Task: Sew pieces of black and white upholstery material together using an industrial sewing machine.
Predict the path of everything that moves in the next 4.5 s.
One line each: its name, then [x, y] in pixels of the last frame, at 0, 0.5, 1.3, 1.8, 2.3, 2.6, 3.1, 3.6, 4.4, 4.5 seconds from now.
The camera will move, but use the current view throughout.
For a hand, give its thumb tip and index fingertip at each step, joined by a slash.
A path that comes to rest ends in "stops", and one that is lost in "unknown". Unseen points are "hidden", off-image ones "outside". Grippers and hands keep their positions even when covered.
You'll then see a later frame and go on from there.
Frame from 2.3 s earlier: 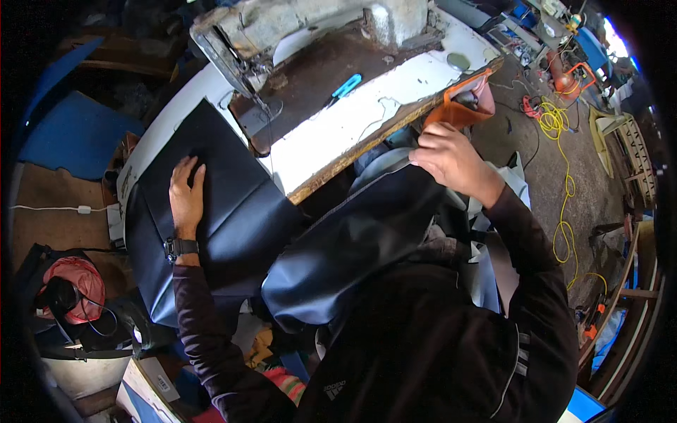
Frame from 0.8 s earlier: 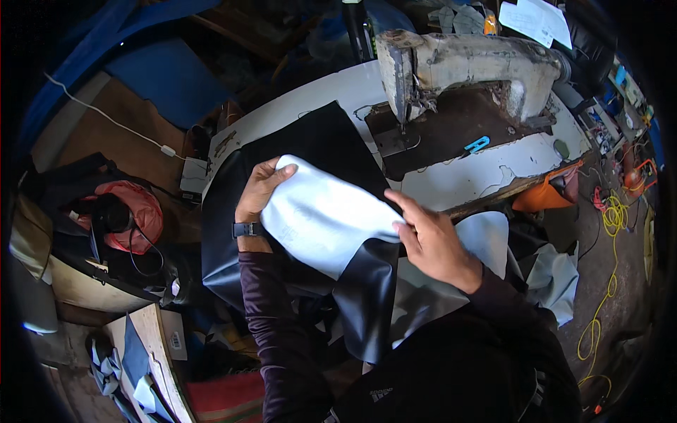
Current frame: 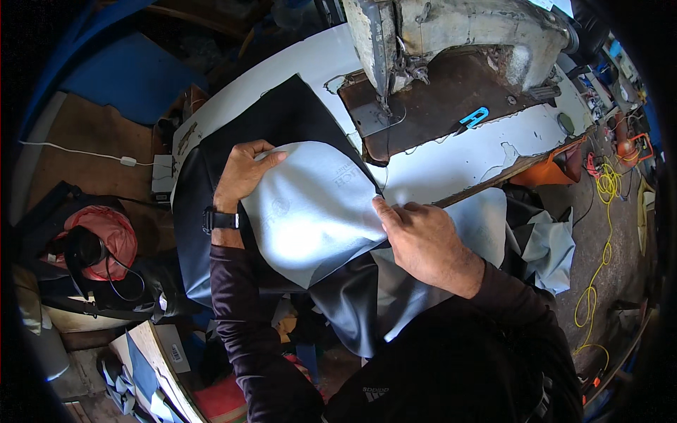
large black seamed vinyl panel: [254, 137] [254, 137] [254, 137] [232, 155] [234, 161] [222, 148] [220, 178] [223, 145] [319, 199] [318, 191]
rounded black vinyl piece with white backing: [317, 222] [315, 216] [321, 214] [313, 211] [327, 214] [323, 209] [314, 202] [290, 198] [268, 187] [267, 180]
left hand: [287, 155]/[278, 154] [289, 149]/[278, 145] [323, 158]/[323, 138] [310, 150]/[298, 140] [315, 167]/[336, 152] [276, 170]/[270, 150] [268, 206]/[253, 211] [253, 172]/[240, 169] [256, 135]/[246, 138] [257, 129]/[248, 134]
right hand: [394, 230]/[381, 200] [389, 215]/[388, 201] [381, 220]/[386, 211] [368, 213]/[372, 206] [368, 165]/[358, 158] [373, 164]/[360, 158] [363, 167]/[359, 162] [349, 171]/[352, 163] [341, 150]/[343, 145] [334, 149]/[342, 145]

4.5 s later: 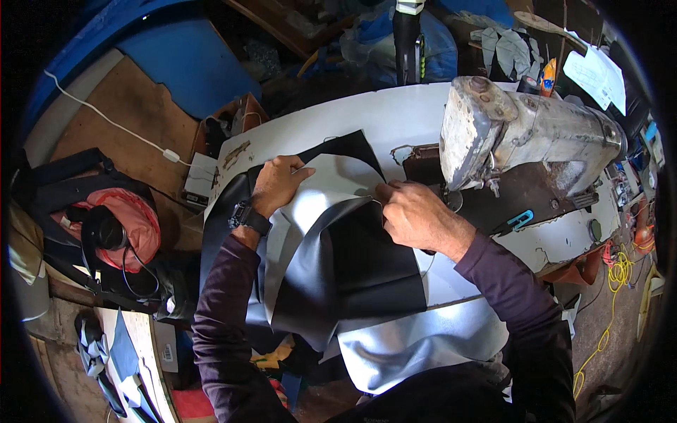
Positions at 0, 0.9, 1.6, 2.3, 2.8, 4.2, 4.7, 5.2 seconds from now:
large black seamed vinyl panel: [365, 259] [361, 254] [355, 257] [383, 306] [330, 242] [360, 295] [362, 288] [363, 294]
rounded black vinyl piece with white backing: [312, 227] [300, 204] [300, 177] [361, 231] [356, 243] [372, 227] [383, 221] [383, 224]
left hand: [313, 171]/[301, 172] [327, 151]/[316, 145] [336, 140]/[327, 140] [391, 192]/[390, 184] [310, 291]/[296, 282] [375, 196]/[366, 185] [394, 186]/[395, 179] [396, 194]/[413, 192]
right hand: [386, 218]/[394, 215] [371, 201]/[379, 197] [356, 224]/[366, 199] [386, 304]/[406, 275] [393, 302]/[403, 265] [390, 301]/[407, 271] stops

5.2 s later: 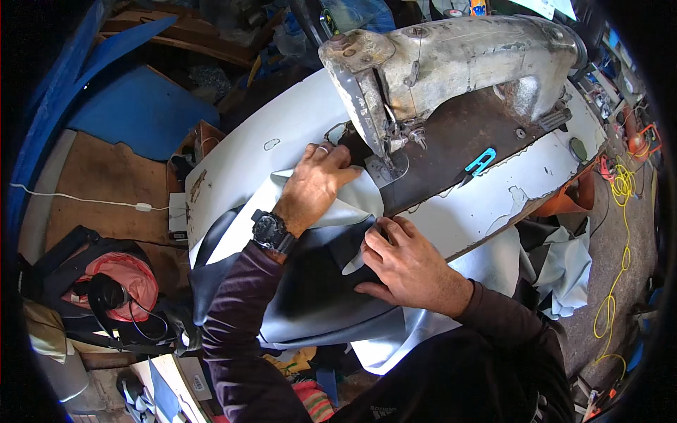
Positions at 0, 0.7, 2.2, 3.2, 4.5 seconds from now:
large black seamed vinyl panel: [312, 291] [332, 299] [369, 297] [373, 290] [365, 290]
rounded black vinyl piece with white backing: [333, 211] [275, 213] [299, 211] [304, 206] [299, 212]
left hand: [340, 177]/[358, 170] [355, 202]/[358, 173] [392, 206]/[389, 179] [391, 198]/[393, 188] [381, 198]/[388, 183]
right hand: [362, 285]/[373, 250] [386, 288]/[371, 269] [448, 242]/[437, 233] [566, 19]/[569, 18] [480, 267]/[480, 253]

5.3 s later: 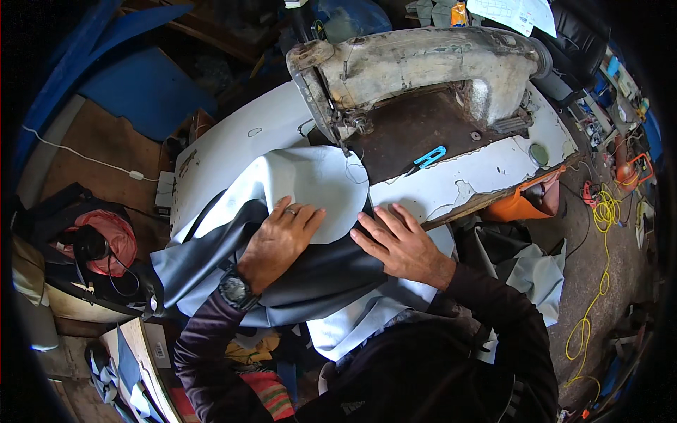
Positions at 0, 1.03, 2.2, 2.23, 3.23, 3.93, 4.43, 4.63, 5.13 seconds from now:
large black seamed vinyl panel: [317, 275] [308, 273] [315, 267] [315, 267] [326, 260] [330, 266] [335, 260] [341, 257] [295, 264]
rounded black vinyl piece with white backing: [275, 190] [264, 187] [253, 188] [253, 188] [251, 194] [255, 194] [257, 195] [259, 193] [254, 200]
left hand: [300, 234]/[320, 215] [313, 217]/[344, 189] [322, 204]/[339, 190] [323, 203]/[339, 190] [337, 187]/[343, 174] [341, 193]/[347, 179] [344, 187]/[349, 168] [346, 183]/[349, 167] [172, 300]/[163, 299]
right hand: [375, 249]/[354, 231] [376, 269]/[356, 250] [385, 255]/[360, 236] [385, 255]/[361, 236] [385, 226]/[360, 209] [396, 227]/[365, 212] [391, 217]/[364, 200] [387, 208]/[361, 190] [431, 274]/[427, 269]

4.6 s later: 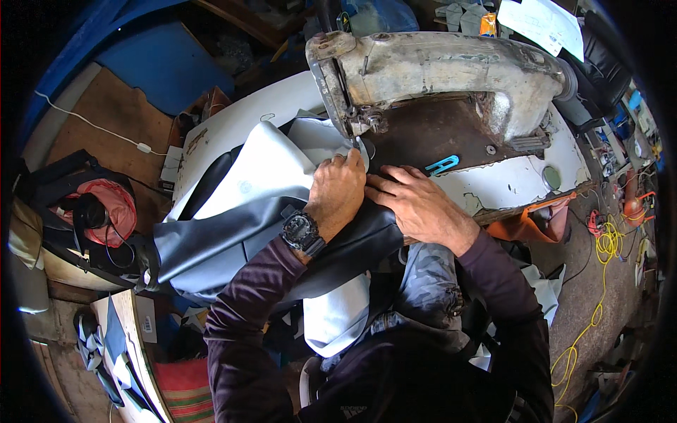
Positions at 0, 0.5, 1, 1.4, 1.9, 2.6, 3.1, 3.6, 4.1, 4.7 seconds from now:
large black seamed vinyl panel: [338, 254] [292, 254] [276, 253] [274, 247] [277, 246] [346, 250] [272, 263] [279, 252] [294, 248] [293, 246]
rounded black vinyl piece with white backing: [264, 180] [259, 186] [263, 184] [246, 186] [333, 102] [274, 178] [250, 188] [269, 168] [259, 167] [262, 158]
left hand: [353, 180]/[358, 164] [166, 276]/[157, 274] [180, 287]/[181, 286] [92, 221]/[81, 215] [159, 180]/[155, 174] [189, 161]/[187, 140] [207, 219]/[204, 208] [264, 223]/[270, 200] [285, 194]/[298, 189] [302, 195]/[337, 182]
right hand: [391, 210]/[368, 189] [426, 282]/[424, 277] [368, 264]/[368, 249] [362, 279]/[358, 264] [354, 302]/[365, 302] [416, 254]/[420, 245] [319, 279]/[305, 232] [313, 279]/[303, 233] [372, 266]/[352, 241] [358, 274]/[344, 247]

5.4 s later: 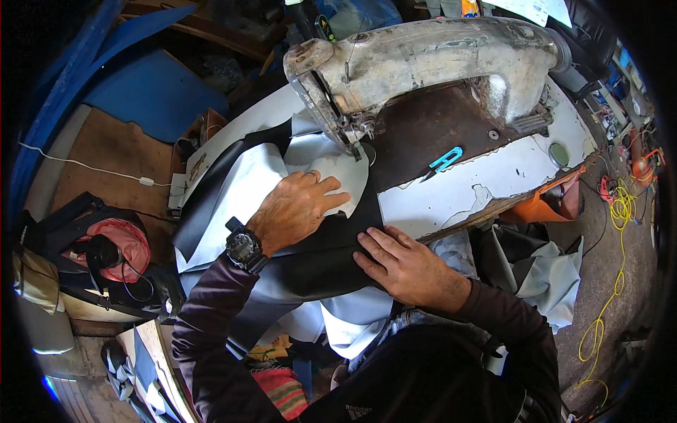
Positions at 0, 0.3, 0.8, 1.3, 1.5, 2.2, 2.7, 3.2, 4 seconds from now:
large black seamed vinyl panel: [312, 259] [314, 257] [320, 261] [332, 266] [339, 277] [352, 292] [355, 290] stops
rounded black vinyl piece with white backing: [264, 180] [267, 179] [266, 186] [268, 194] [274, 196] [283, 200] [278, 205] [277, 198] [286, 196]
left hand: [318, 211]/[346, 195] [322, 209]/[346, 192] [335, 204]/[352, 186] [340, 204]/[353, 183] [340, 211]/[351, 191] [361, 228]/[364, 216] [360, 225]/[364, 213] [362, 215]/[361, 205] [361, 214]/[366, 197]
right hand: [377, 276]/[360, 252] [377, 270]/[359, 247] [376, 257]/[360, 234] [380, 251]/[364, 227] [383, 262]/[366, 238] [386, 264]/[367, 240] unknown

